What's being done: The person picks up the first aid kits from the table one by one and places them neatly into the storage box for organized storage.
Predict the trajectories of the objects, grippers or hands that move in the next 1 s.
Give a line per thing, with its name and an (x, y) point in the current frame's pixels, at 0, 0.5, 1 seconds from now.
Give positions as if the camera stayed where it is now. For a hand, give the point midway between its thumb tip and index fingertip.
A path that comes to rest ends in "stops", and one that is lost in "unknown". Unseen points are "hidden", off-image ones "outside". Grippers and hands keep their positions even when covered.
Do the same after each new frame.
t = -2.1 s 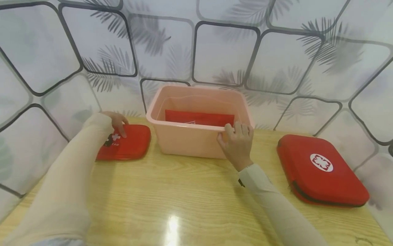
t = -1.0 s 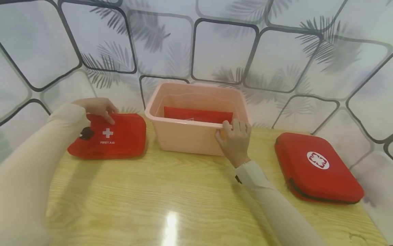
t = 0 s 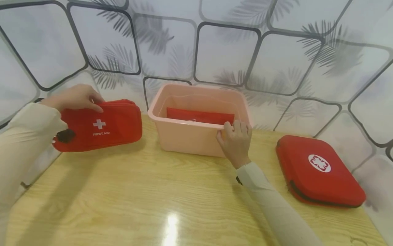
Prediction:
red soft first aid pouch with white cross: (100, 127) (82, 98) (90, 72)
left hand: (106, 110) (88, 80) (93, 52)

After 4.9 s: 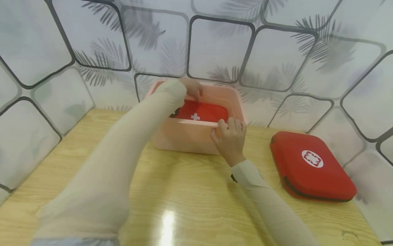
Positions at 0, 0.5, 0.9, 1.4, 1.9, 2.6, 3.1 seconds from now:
left hand: (200, 98) (193, 92) (188, 88) (172, 106) (168, 118) stops
right hand: (218, 126) (218, 126) (218, 125) (218, 125) (218, 126) (222, 126) (266, 110)

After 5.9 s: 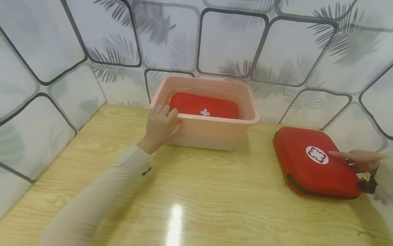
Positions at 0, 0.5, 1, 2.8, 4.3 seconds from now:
red hard first aid case with round emblem: (317, 159) hidden hidden hidden (324, 78)

